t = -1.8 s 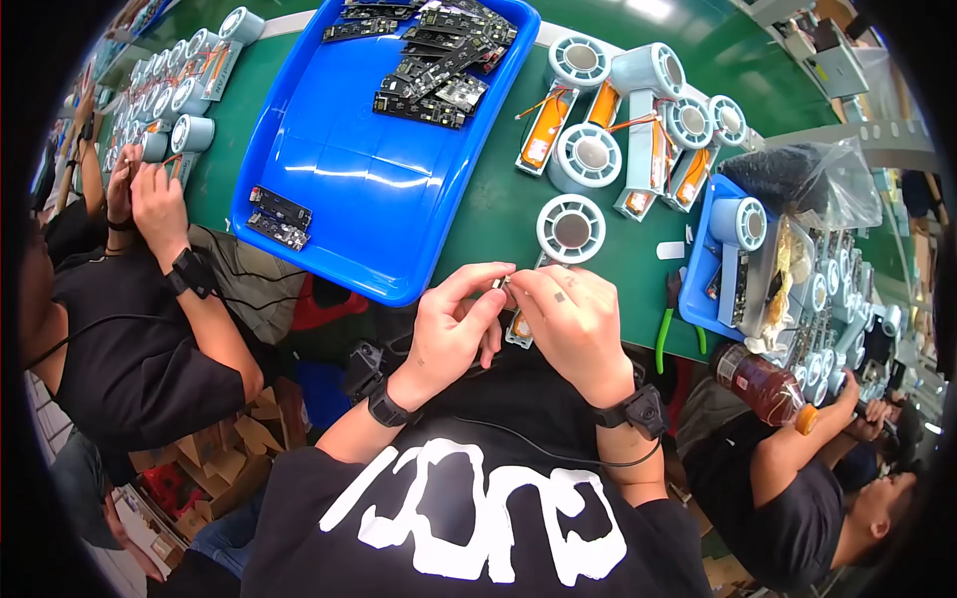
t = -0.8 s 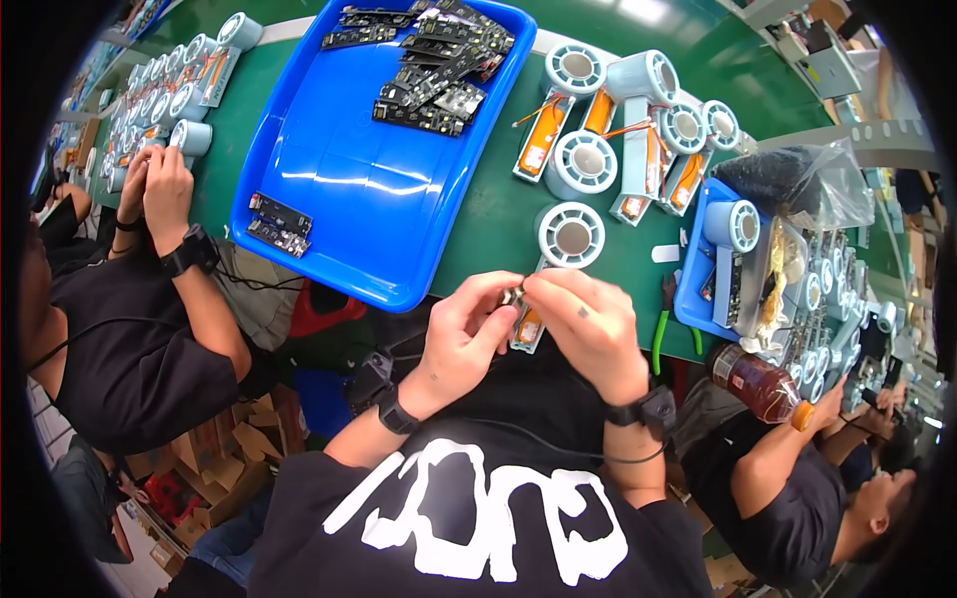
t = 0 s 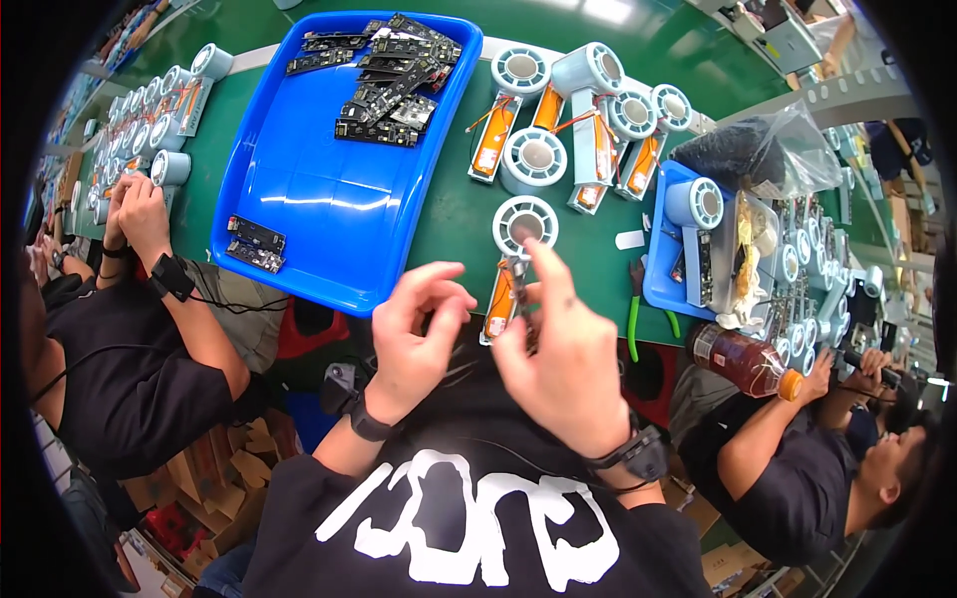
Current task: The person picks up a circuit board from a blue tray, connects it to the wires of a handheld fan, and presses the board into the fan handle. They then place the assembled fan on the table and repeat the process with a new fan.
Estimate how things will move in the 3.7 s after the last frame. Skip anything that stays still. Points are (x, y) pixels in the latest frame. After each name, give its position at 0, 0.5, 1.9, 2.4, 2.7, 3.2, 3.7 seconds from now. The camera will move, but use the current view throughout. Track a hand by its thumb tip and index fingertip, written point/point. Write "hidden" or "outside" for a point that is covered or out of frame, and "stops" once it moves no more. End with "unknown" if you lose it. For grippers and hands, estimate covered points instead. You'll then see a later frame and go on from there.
black circuit board: (523, 292) (559, 291) stops
left hand: (467, 306)/(471, 272) (511, 284)/(524, 263) (527, 287)/(531, 279) (536, 281)/(535, 279) (537, 280)/(535, 278) (531, 286)/(531, 283) (528, 294)/(531, 286)
right hand: (514, 316)/(525, 244) (565, 297)/(542, 235) (558, 295)/(554, 259) (548, 300)/(552, 272) (539, 301)/(546, 269) (545, 304)/(546, 263) (546, 314)/(545, 270)

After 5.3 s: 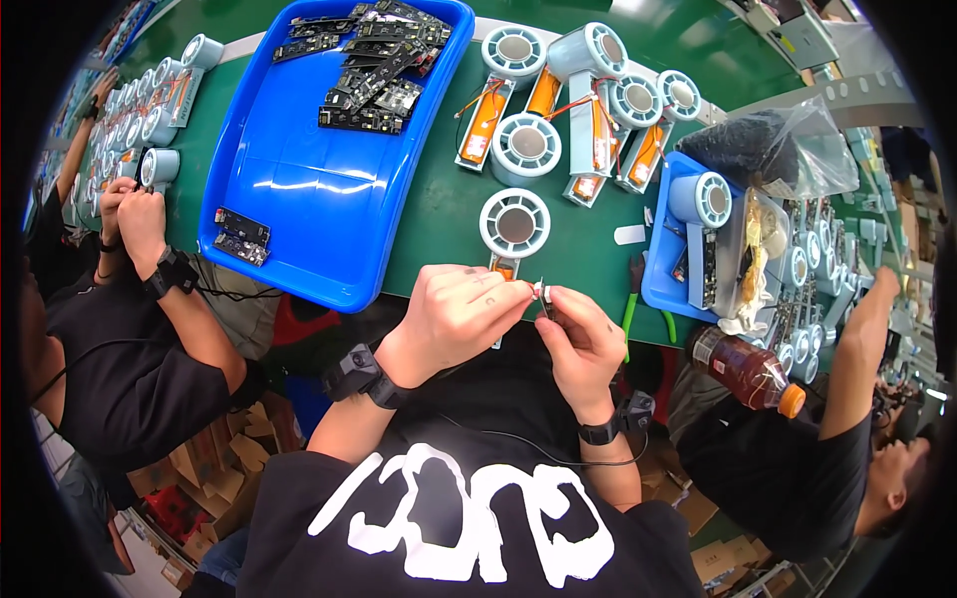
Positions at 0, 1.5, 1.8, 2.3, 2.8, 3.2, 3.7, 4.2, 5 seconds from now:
light blue handheld fan: (511, 244) (511, 244) (511, 244) (511, 244) (517, 242) (509, 244) (492, 246) outside outside
light blue handheld fan: (585, 67) (585, 67) (585, 67) (585, 67) (585, 67) (585, 67) (585, 67) (585, 67) (605, 52)
black circuit board: (546, 302) (561, 306) (533, 283) (527, 305) (523, 289) (511, 293) (503, 279) (654, 4) (668, 9)
left hand: (524, 299)/(523, 291) (504, 288)/(520, 268) (493, 285)/(502, 269) (502, 273)/(503, 257) (497, 287)/(509, 255) (467, 297)/(481, 267) (454, 310)/(470, 295) (473, 335)/(488, 319) (258, 233)/(255, 211)
right hand: (540, 321)/(550, 290) (543, 315)/(544, 281) (545, 289)/(538, 273) (509, 318)/(527, 291) (523, 286)/(534, 258) (509, 281)/(519, 265) (497, 283)/(522, 268) outside (619, 45)/(628, 19)

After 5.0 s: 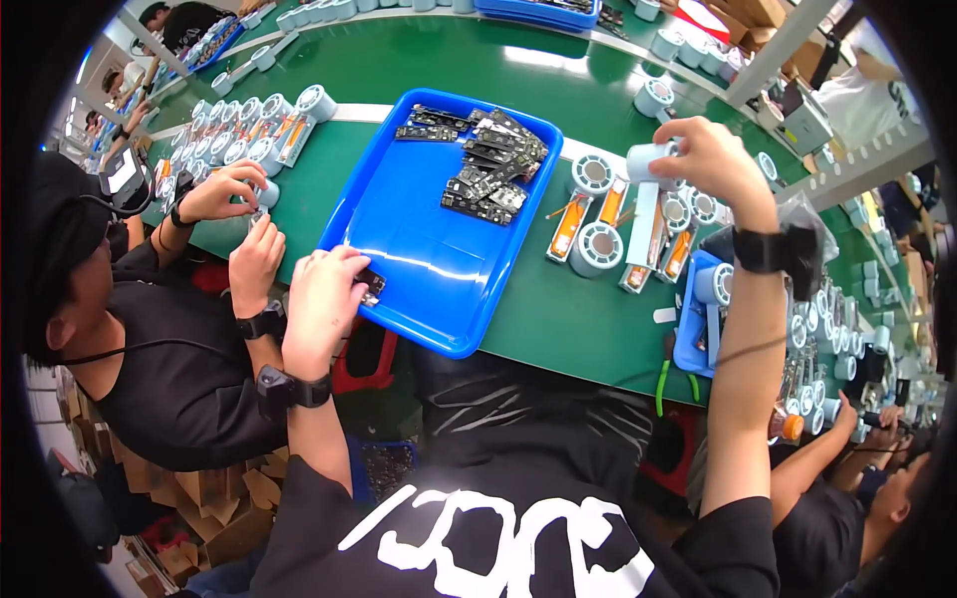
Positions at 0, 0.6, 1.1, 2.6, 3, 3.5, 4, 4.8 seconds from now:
light blue handheld fan: (652, 176) (602, 321) (610, 321) stops
black circuit board: (695, 133) (710, 153) (710, 153) (710, 153) (710, 153) hidden hidden hidden
black circuit board: (363, 278) (513, 360) (547, 366) (561, 365) (561, 361) (564, 358) (569, 364) (631, 376)
left hand: (360, 281)/(360, 261) (510, 351)/(508, 332) (539, 378)/(549, 350) (561, 376)/(567, 340) (559, 368)/(569, 339) (552, 359)/(568, 347) (557, 367)/(573, 353) (557, 353)/(571, 329)
right hand: (661, 169)/(667, 146) (592, 311)/(618, 289) (545, 423)/(544, 404) (578, 355)/(581, 346) (581, 356)/(583, 347) (573, 362)/(583, 351) (574, 367)/(585, 353) (616, 397)/(633, 360)

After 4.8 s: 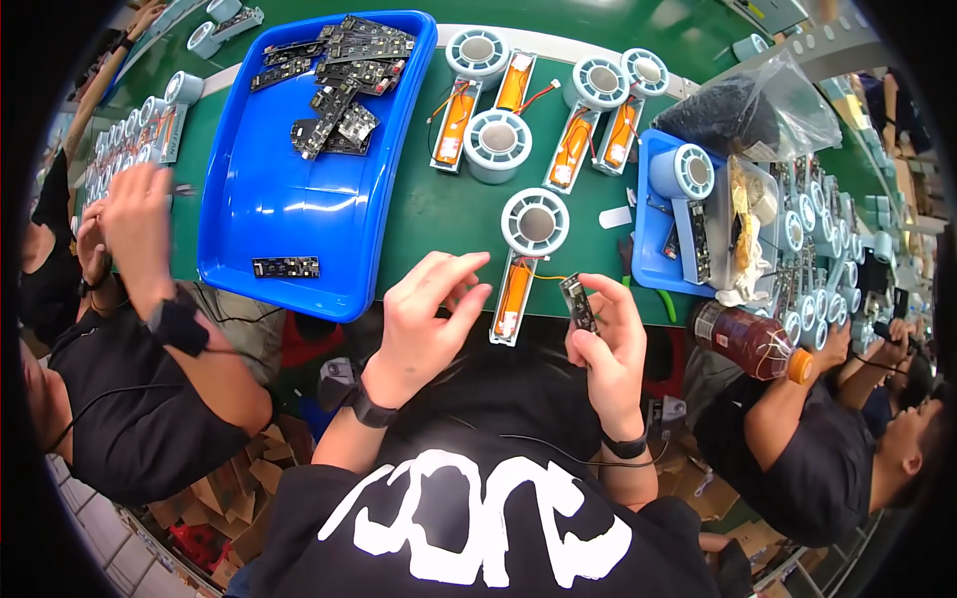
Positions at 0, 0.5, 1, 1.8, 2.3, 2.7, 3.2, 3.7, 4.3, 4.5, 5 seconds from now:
left hand: (477, 289)/(485, 257) (500, 257)/(503, 244) (481, 273)/(480, 263) (545, 299)/(555, 283) (542, 287)/(545, 279) (546, 292)/(551, 283) (551, 294)/(552, 286) (547, 294)/(545, 286) (540, 297)/(553, 280) (541, 295)/(546, 281) (538, 294)/(534, 287)
right hand: (564, 333)/(581, 281) (559, 322)/(575, 279) (570, 311)/(574, 274) (584, 297)/(579, 263) (567, 308)/(576, 270) (563, 313)/(573, 280) (562, 311)/(574, 283) (556, 308)/(569, 281) (552, 318)/(558, 285) stops

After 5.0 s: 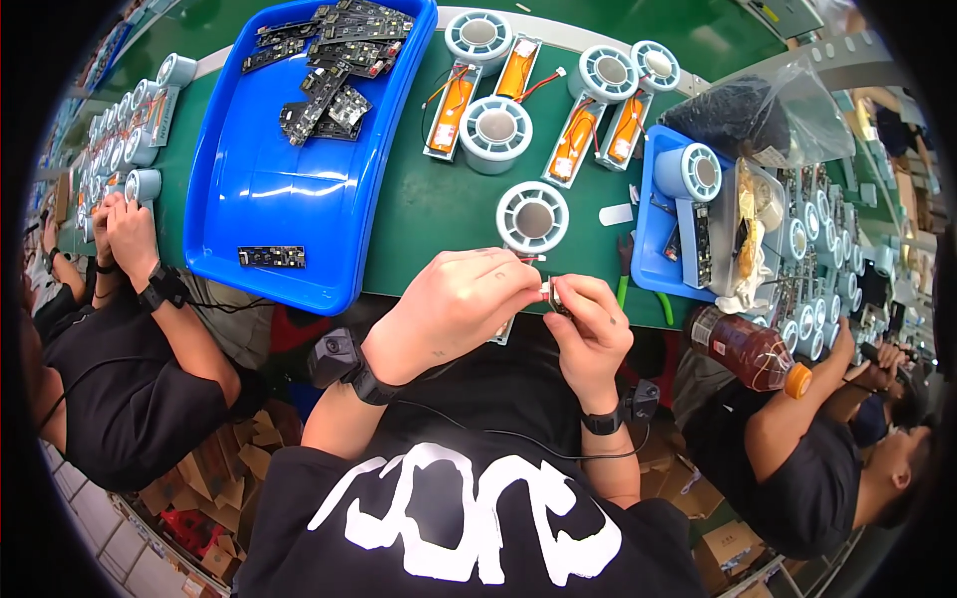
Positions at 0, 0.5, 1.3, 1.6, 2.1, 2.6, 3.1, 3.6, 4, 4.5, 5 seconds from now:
left hand: (532, 293)/(527, 285) (530, 290)/(530, 278) (526, 298)/(537, 285) (520, 303)/(535, 284) (501, 266)/(523, 245) (501, 280)/(514, 273) (525, 288)/(526, 281) (528, 286)/(529, 282) (523, 286)/(531, 277) (527, 292)/(535, 280) (500, 285)/(512, 263)
right hand: (540, 312)/(553, 278) (537, 312)/(548, 279) (534, 324)/(544, 290) (534, 324)/(545, 291) (570, 284)/(574, 266) (575, 281)/(577, 309) (542, 309)/(559, 290) (535, 311)/(549, 287) (539, 312)/(544, 288) (538, 315)/(541, 292) (543, 306)/(546, 283)

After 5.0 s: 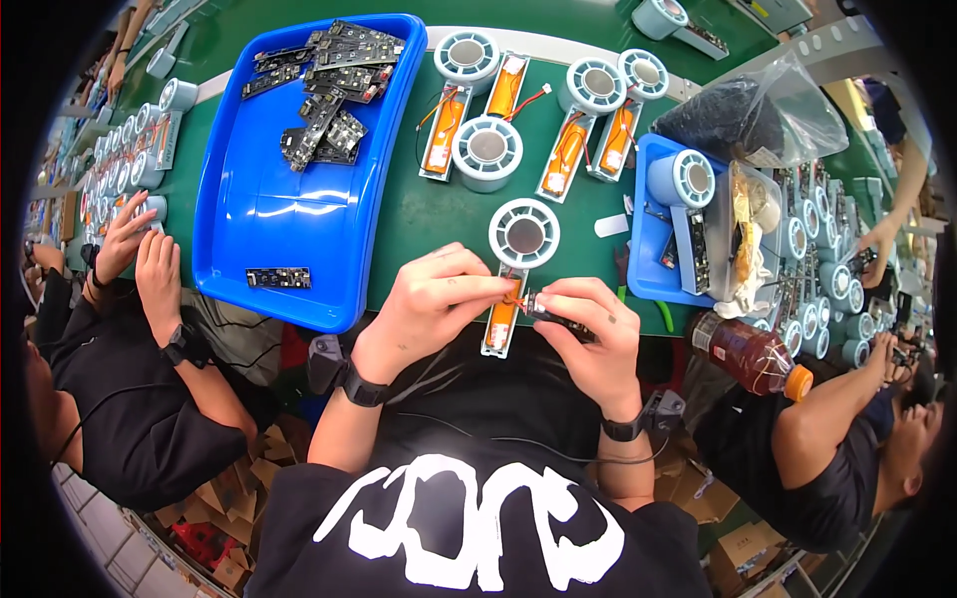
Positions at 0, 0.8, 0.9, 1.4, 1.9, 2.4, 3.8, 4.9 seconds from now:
light blue handheld fan: (519, 256) (519, 256) (519, 256) (519, 256) (522, 257) (525, 257) (539, 250) outside
black circuit board: (558, 318) (550, 322) (546, 312) (538, 295) (540, 293) (543, 292) (552, 277) hidden
left hand: (501, 300)/(511, 279) (497, 293)/(506, 274) (493, 292)/(508, 274) (508, 283)/(513, 263) (495, 301)/(512, 274) (500, 308)/(515, 273) (461, 349)/(484, 322) (293, 253)/(294, 233)
right hand: (544, 319)/(545, 296) (532, 316)/(546, 294) (538, 311)/(543, 292) (524, 313)/(530, 288) (525, 306)/(540, 277) (528, 304)/(542, 276) (531, 289)/(562, 269) outside

